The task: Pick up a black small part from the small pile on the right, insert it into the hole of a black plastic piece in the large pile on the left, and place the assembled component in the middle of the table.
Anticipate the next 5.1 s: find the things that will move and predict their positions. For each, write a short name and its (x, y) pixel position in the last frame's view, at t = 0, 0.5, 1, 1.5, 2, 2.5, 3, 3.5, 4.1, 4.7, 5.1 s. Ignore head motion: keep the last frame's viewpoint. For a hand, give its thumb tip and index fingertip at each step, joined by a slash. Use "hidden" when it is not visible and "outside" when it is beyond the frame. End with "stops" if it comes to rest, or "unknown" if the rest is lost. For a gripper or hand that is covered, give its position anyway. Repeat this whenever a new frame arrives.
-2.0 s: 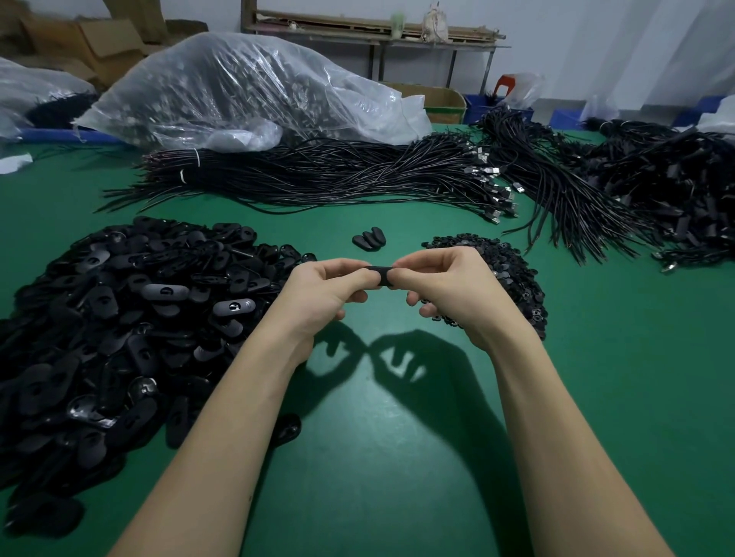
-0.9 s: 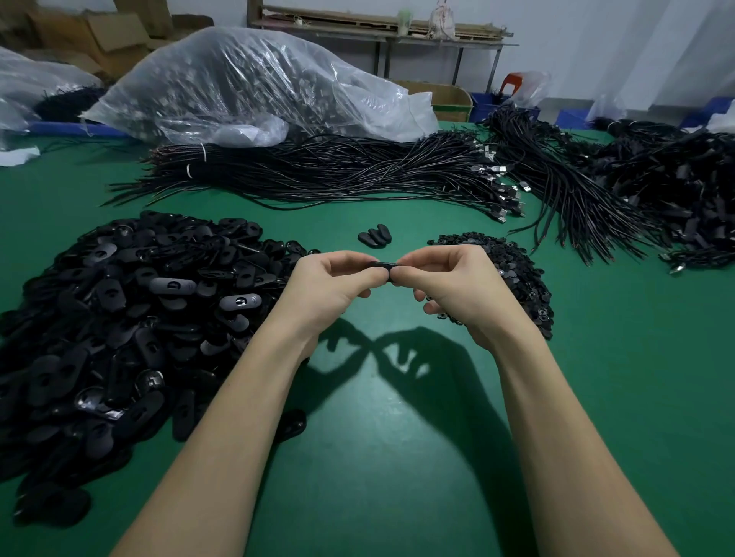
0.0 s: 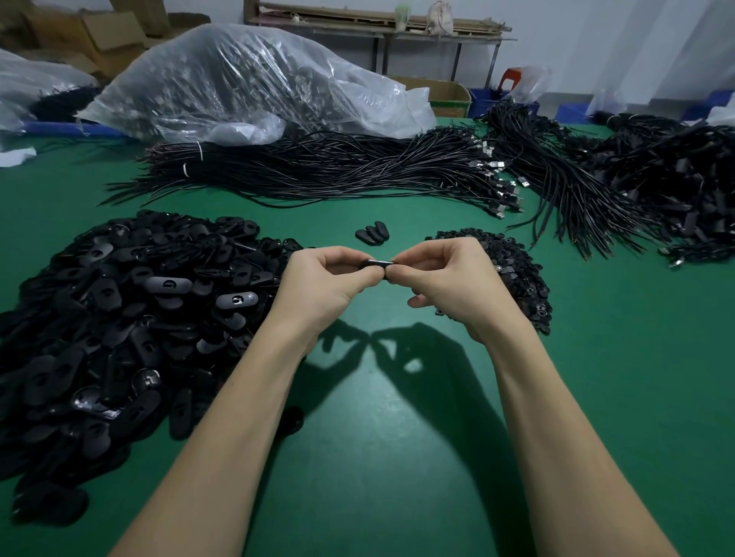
black oval plastic shell: (380, 265) (372, 262) (375, 257) (377, 247) (387, 243) (383, 245) (384, 246) (385, 245) (384, 243) (380, 254) (380, 253)
left hand: (381, 271)/(377, 267) (366, 252)/(374, 262) (368, 248)/(374, 258) (374, 242)/(376, 247) (374, 230)/(380, 241) (372, 228)/(383, 244) (374, 227)/(386, 244) (376, 228)/(388, 244) (374, 235)/(388, 243) (380, 257)/(387, 254) (378, 254)/(388, 251)
right hand: (388, 270)/(393, 268) (380, 265)/(377, 260) (386, 256)/(384, 252) (384, 246)/(381, 241) (403, 242)/(405, 239) (397, 247)/(396, 245) (398, 244)/(396, 242) (396, 243)/(396, 241) (393, 244)/(395, 242) (396, 255)/(391, 252) (392, 255)/(393, 254)

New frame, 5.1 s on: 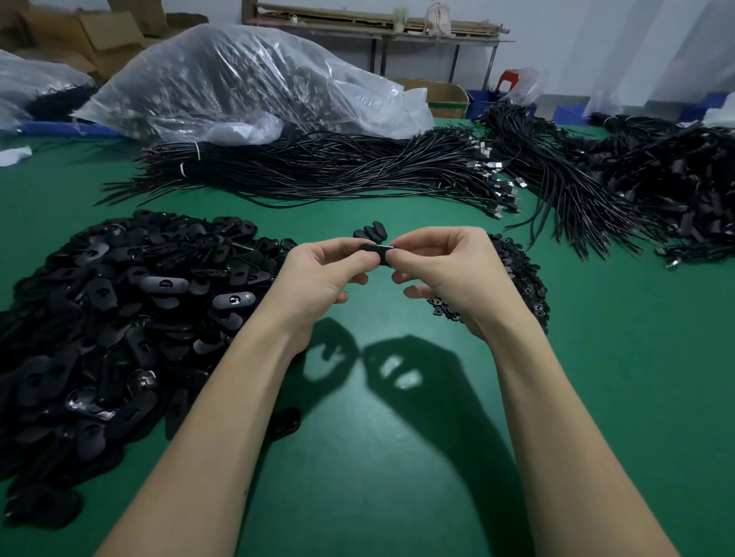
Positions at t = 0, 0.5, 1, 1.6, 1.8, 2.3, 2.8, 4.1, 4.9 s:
black oval plastic shell: (378, 253) (376, 254) (369, 262) (371, 266) (368, 269) (375, 272) (372, 222) hidden (378, 231)
black oval plastic shell: hidden hidden hidden hidden hidden hidden hidden (368, 237) (382, 294)
left hand: (376, 254)/(386, 250) (377, 258)/(380, 254) (370, 266)/(372, 264) (373, 270)/(373, 267) (368, 273)/(370, 270) (372, 265)/(370, 262) (377, 282)/(376, 285) (364, 290)/(356, 272) (391, 298)/(388, 284)
right hand: (390, 255)/(391, 254) (387, 259)/(387, 257) (382, 267)/(382, 267) (381, 275)/(385, 273) (377, 276)/(380, 275) (380, 283)/(376, 264) (369, 226)/(377, 220) (380, 233)/(371, 233) (467, 272)/(457, 265)

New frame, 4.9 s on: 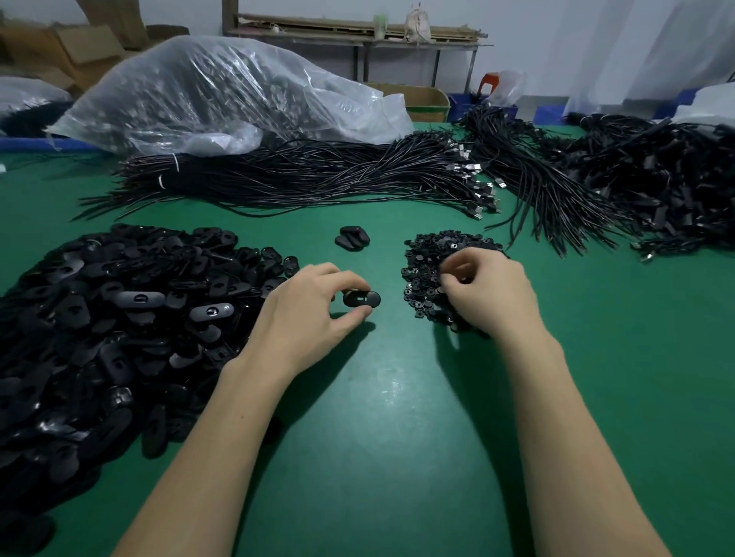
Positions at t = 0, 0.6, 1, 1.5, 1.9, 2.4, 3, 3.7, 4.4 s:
black oval plastic shell: (362, 299) (358, 296) (362, 290) (372, 297) (367, 310) (374, 294) (367, 291) (371, 287) (366, 285)
small black button insert: hidden hidden (405, 275) (379, 288) (374, 290) (379, 288) hidden hidden (379, 272)
left hand: (371, 302)/(368, 289) (368, 299)/(365, 288) (376, 286)/(366, 279) (399, 302)/(383, 279) (356, 303)/(355, 296) (369, 296)/(364, 284) (369, 294)/(365, 279) (371, 296)/(370, 284) (367, 293)/(358, 284)
right hand: (446, 274)/(437, 267) (452, 270)/(443, 268) (408, 278)/(406, 275) (382, 292)/(377, 291) (376, 293)/(374, 291) (380, 289)/(379, 289) (376, 295)/(377, 291) (377, 291)/(381, 282) (385, 270)/(386, 272)

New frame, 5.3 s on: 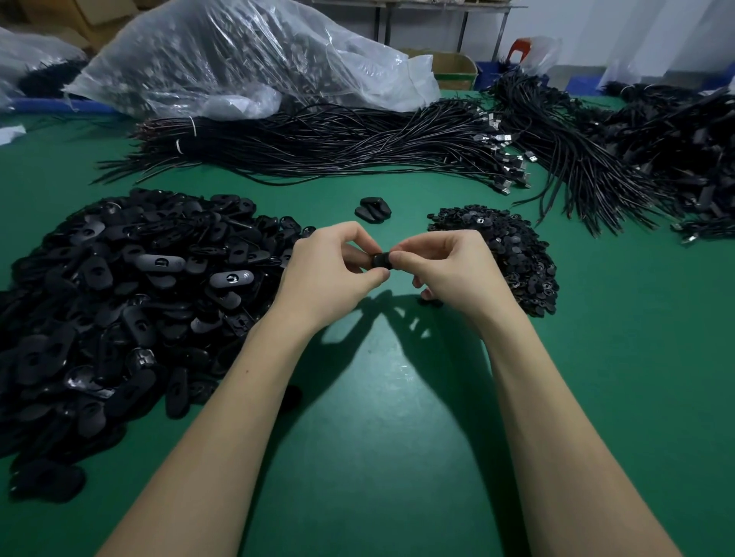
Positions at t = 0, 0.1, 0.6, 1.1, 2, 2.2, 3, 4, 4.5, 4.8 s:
black oval plastic shell: (384, 261) (385, 260) (385, 264) (388, 265) (382, 263) (380, 262) (381, 265) (382, 262) (395, 250) (376, 206)
left hand: (389, 269)/(378, 259) (390, 269)/(379, 258) (386, 267)/(384, 261) (383, 262)/(382, 260) (379, 262)/(378, 260) (384, 262)/(379, 262) (385, 267)/(378, 266) (384, 257)/(379, 256) (368, 267)/(364, 266) (373, 274)/(368, 277)
right hand: (393, 255)/(393, 255) (393, 254)/(394, 255) (386, 267)/(394, 261) (397, 267)/(396, 262) (389, 266)/(391, 263) (389, 264)/(393, 262) (387, 270)/(392, 267) (394, 271)/(389, 252) (405, 260)/(405, 243) (388, 212)/(385, 198)

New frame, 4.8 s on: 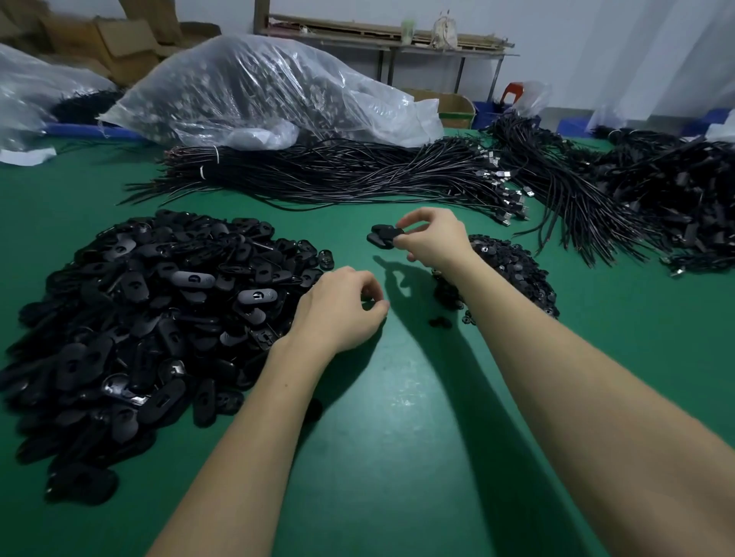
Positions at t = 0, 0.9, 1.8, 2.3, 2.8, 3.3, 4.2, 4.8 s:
black oval plastic shell: hidden hidden (393, 264) (403, 296) (402, 304) (410, 299) (415, 298) (401, 301)
left hand: (387, 296)/(382, 298) (387, 301)/(379, 299) (392, 300)/(383, 298) (405, 306)/(406, 289) (407, 310)/(409, 297) (411, 306)/(404, 302) (426, 317)/(409, 284) (407, 312)/(402, 291)
right hand: (400, 239)/(397, 226) (279, 264)/(282, 258) (405, 257)/(399, 252) (415, 300)/(415, 291) (416, 314)/(413, 302) (422, 306)/(423, 287) (418, 294)/(423, 267) (483, 284)/(478, 275)

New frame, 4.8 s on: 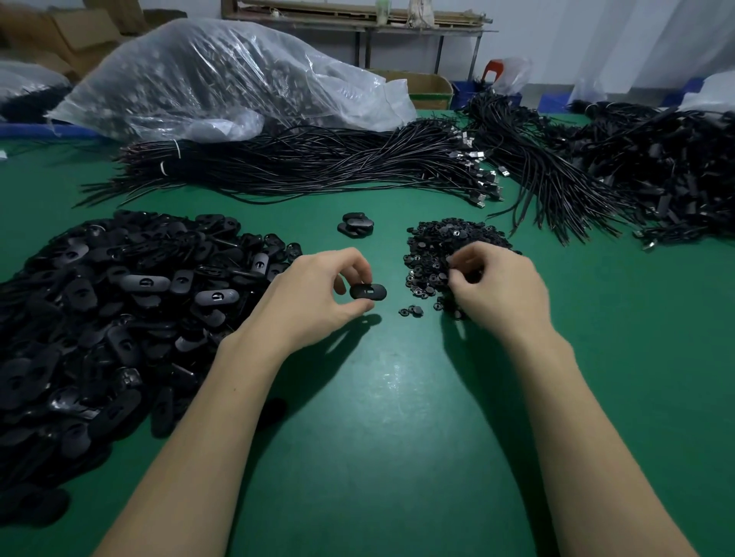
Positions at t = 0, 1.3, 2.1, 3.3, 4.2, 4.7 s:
black oval plastic shell: (367, 292) (384, 284) (382, 281) stops
small black button insert: hidden (398, 301) (412, 282) hidden hidden hidden
left hand: (375, 302)/(368, 281) (389, 296)/(384, 277) (388, 291)/(384, 276) (388, 284)/(386, 270) (380, 275)/(386, 270) (380, 277)/(383, 273)
right hand: (453, 269)/(447, 260) (401, 304)/(395, 312) (416, 278)/(413, 287) (385, 269)/(394, 266) (391, 276)/(392, 275) (388, 280)/(391, 280)

